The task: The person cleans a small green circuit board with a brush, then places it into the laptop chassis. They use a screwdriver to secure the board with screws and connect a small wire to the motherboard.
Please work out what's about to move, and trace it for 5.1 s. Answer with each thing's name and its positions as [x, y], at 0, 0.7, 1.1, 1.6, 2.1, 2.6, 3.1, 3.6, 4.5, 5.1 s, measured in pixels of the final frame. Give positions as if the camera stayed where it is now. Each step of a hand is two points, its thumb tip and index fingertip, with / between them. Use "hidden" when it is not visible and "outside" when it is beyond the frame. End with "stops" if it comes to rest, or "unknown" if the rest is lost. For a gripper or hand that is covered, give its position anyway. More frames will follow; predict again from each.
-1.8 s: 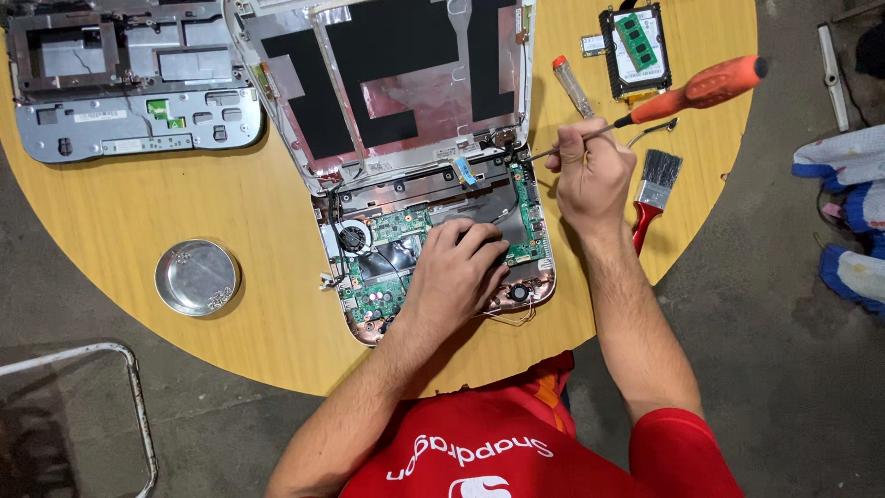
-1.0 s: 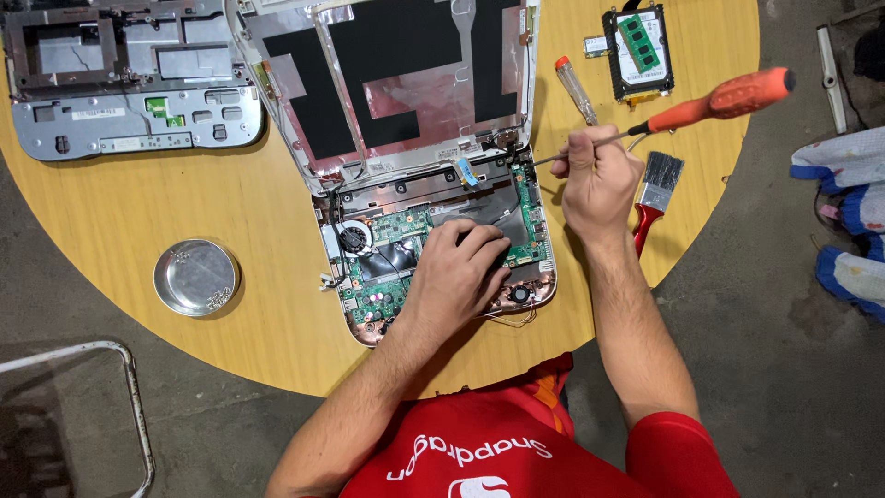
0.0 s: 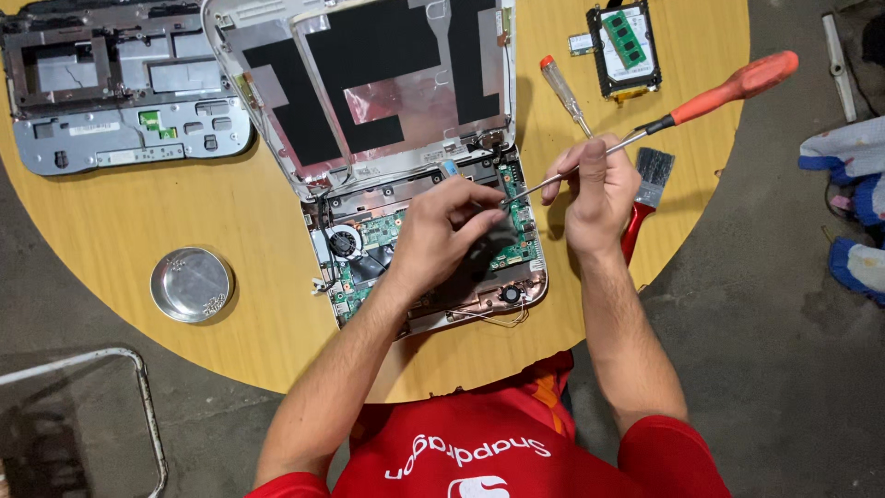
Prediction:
long orange-handled screwdriver: [664, 123] [646, 128] [642, 138] [630, 150] [623, 120] [620, 118] [598, 114] [574, 105] [564, 90] [615, 118]
left hand: [502, 217]/[505, 197] [489, 211]/[490, 207] [487, 213]/[485, 211] [487, 216]/[479, 206] [478, 219]/[473, 198] [476, 216]/[474, 200] [485, 202]/[483, 187] [567, 123]/[564, 127] [555, 75]/[552, 131] [553, 122]/[583, 148]
right hand: [599, 143]/[562, 171] [582, 151]/[549, 176] [566, 161]/[539, 183] [544, 168]/[526, 192] [549, 134]/[539, 156] [545, 133]/[537, 154] [528, 131]/[529, 150] [536, 147]/[527, 139] [589, 75]/[587, 48] [622, 81]/[667, 68]

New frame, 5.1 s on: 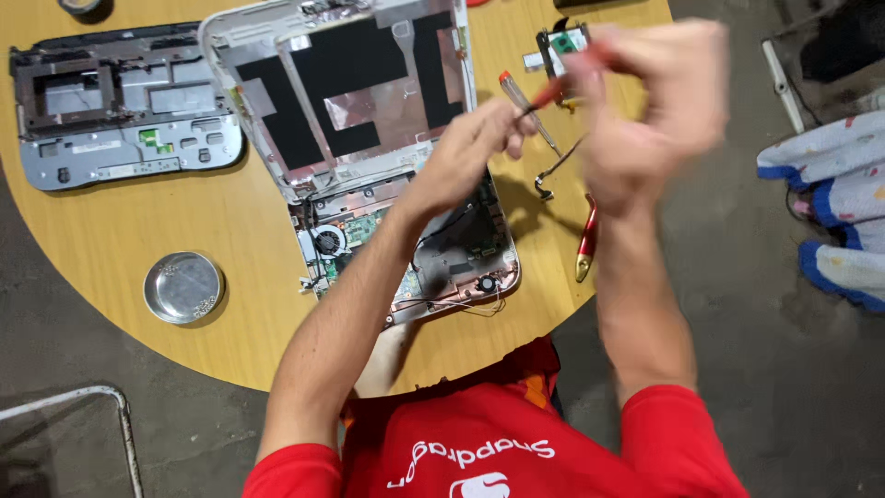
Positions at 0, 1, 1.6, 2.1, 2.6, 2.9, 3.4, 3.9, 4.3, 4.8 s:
long orange-handled screwdriver: [548, 94] [246, 233] [222, 253] [242, 244] [224, 259] [225, 259] [232, 257] [234, 253] stops
left hand: [499, 104]/[532, 131] [197, 301]/[87, 277] [216, 294]/[90, 273] [217, 292]/[100, 270] [211, 292]/[105, 271] [213, 292]/[130, 271] [211, 292]/[135, 270] [178, 291]/[128, 271] [144, 277]/[136, 272] [144, 270]/[140, 268]
right hand: [543, 56]/[574, 41] [180, 257]/[192, 269] [176, 256]/[178, 266] [194, 248]/[199, 260] [170, 258]/[173, 261] [170, 261]/[172, 266] [177, 257]/[179, 262] stops

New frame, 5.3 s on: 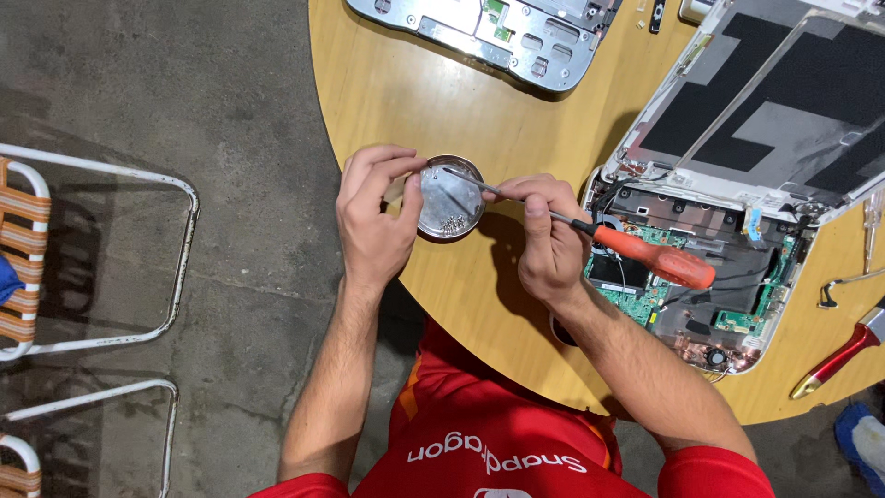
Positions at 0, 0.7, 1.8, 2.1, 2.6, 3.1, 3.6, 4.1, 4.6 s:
long orange-handled screwdriver: [592, 230] [572, 222] [592, 224] [596, 226] [820, 358] outside outside outside outside
left hand: [417, 172]/[425, 161] [419, 177]/[424, 164] [439, 184]/[437, 176] [428, 180]/[432, 171] [542, 292]/[542, 277] [642, 362]/[648, 352] [700, 399]/[709, 388] [799, 424]/[812, 409] [821, 405]/[821, 380]
right hand: [539, 195]/[505, 195] [513, 192]/[492, 196] [533, 194]/[504, 197] [536, 195]/[507, 198] [740, 325]/[666, 321] [812, 385]/[732, 372] outside/[811, 431] outside outside

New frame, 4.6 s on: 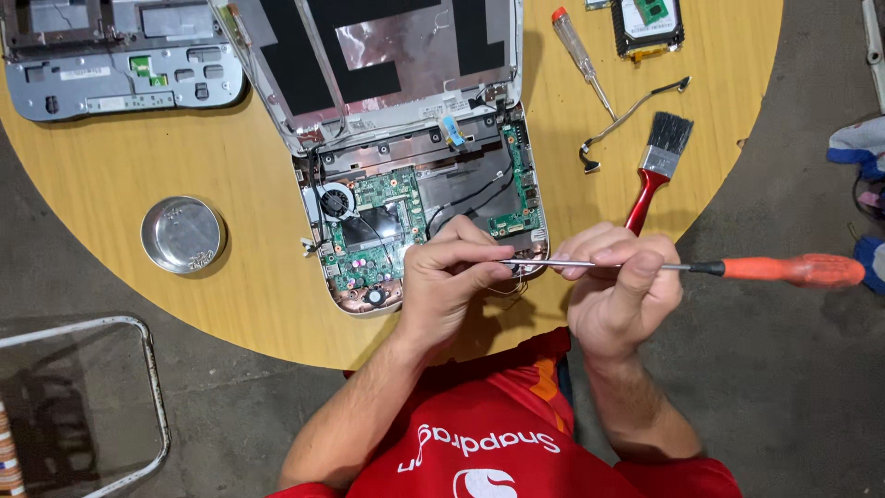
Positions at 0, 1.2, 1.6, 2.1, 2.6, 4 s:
long orange-handled screwdriver: [697, 267] [652, 239] [636, 239] [631, 240] [614, 237] [550, 212]
left hand: [510, 268]/[505, 244] [489, 241]/[490, 198] [484, 235]/[490, 196] [486, 235]/[491, 205] [486, 236]/[490, 210] [536, 232]/[537, 226]
right hand: [657, 256]/[602, 263] [579, 222]/[560, 235] [564, 222]/[550, 234] [556, 224]/[546, 235] [543, 223]/[535, 234] [514, 228]/[525, 226]

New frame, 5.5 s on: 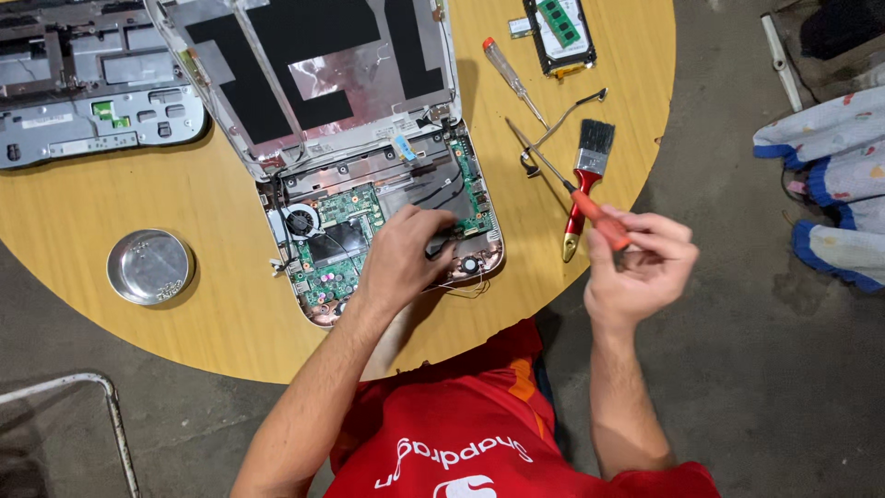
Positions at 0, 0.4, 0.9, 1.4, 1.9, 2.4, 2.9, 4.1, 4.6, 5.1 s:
long orange-handled screwdriver: [575, 195] [522, 202] [517, 207] [497, 199] stops
black wire with white connector: [429, 195] [429, 195] [429, 195] [412, 241] [468, 218] [368, 208] [375, 209] [374, 203] hidden hidden
left hand: [452, 248]/[453, 218] [452, 247]/[453, 209] [363, 329]/[372, 317] [332, 286]/[339, 277] [331, 280]/[338, 276] [322, 284]/[324, 277] [321, 287]/[323, 280] [326, 289]/[329, 282] [299, 280]/[302, 272] [304, 208]/[304, 207]
right hand: [594, 229]/[643, 242] [532, 230]/[548, 234] [515, 229]/[521, 235] [400, 257]/[403, 235] [458, 221]/[454, 208] [342, 198]/[346, 190] [352, 207]/[349, 204] [356, 208]/[351, 190] [315, 208]/[307, 212] [326, 211]/[311, 208]

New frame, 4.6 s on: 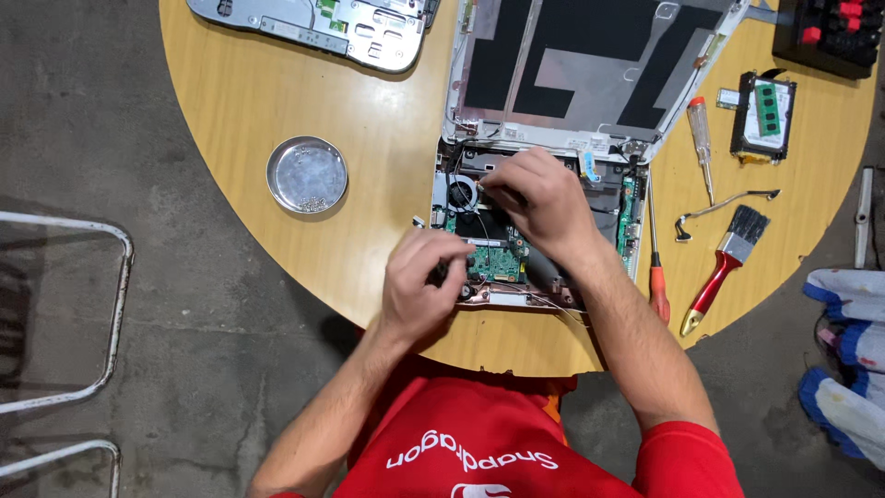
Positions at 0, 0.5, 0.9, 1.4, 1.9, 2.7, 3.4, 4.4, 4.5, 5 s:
left hand: [461, 250]/[475, 246] [477, 181]/[476, 180] [477, 183]/[468, 179] [479, 166]/[475, 171] [479, 172]/[473, 170] [483, 177]/[471, 170] [483, 178]/[475, 178] [451, 207]/[461, 182] [454, 204]/[462, 177] [460, 197]/[466, 191]
right hand: [490, 186]/[485, 188] [493, 193]/[489, 185] [505, 192]/[498, 195] [507, 192]/[497, 196] [508, 191]/[497, 197] [507, 194]/[497, 196] [493, 201]/[500, 200] [482, 206]/[478, 200] [486, 200]/[482, 198] [489, 215]/[483, 198]

